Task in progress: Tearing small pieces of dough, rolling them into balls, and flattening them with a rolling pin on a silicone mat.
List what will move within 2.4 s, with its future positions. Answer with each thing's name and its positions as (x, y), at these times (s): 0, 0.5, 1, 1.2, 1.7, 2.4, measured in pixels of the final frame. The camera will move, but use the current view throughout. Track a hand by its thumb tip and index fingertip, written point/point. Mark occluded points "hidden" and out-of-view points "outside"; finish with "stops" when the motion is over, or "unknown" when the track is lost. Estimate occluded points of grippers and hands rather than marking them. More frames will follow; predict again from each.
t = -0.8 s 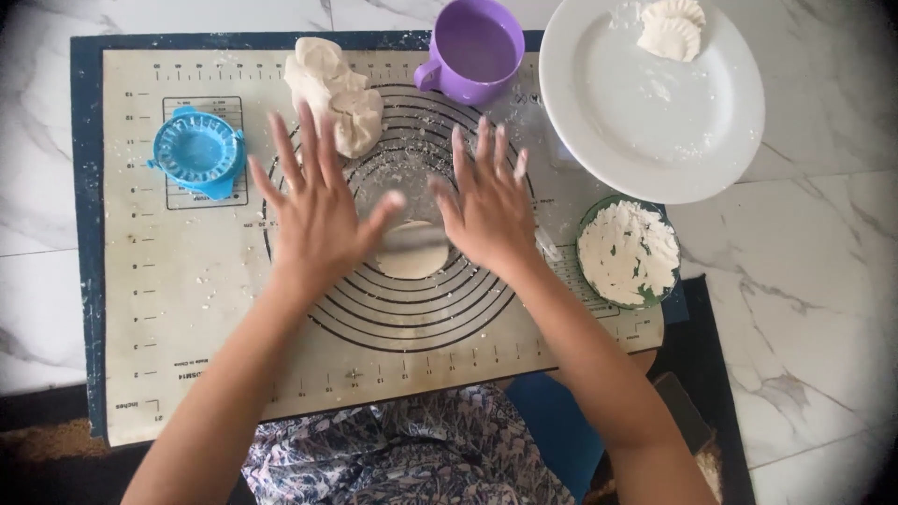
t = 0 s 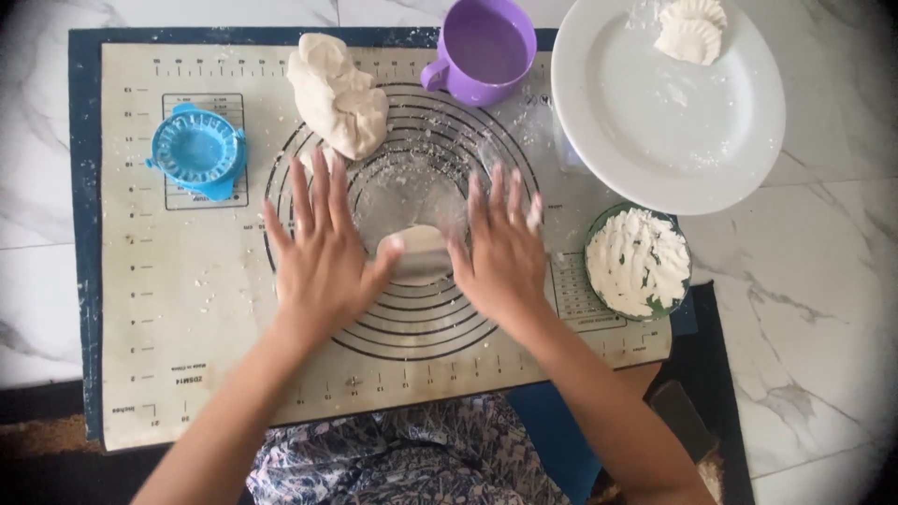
left hand: (398, 238)/(326, 162) (400, 205)/(324, 130) (403, 203)/(325, 130) (410, 233)/(338, 154) (413, 207)/(334, 124) (421, 263)/(337, 174)
right hand: (447, 229)/(478, 173) (438, 191)/(479, 132) (439, 193)/(475, 136) (448, 220)/(483, 167) (443, 187)/(474, 134) (448, 231)/(484, 173)

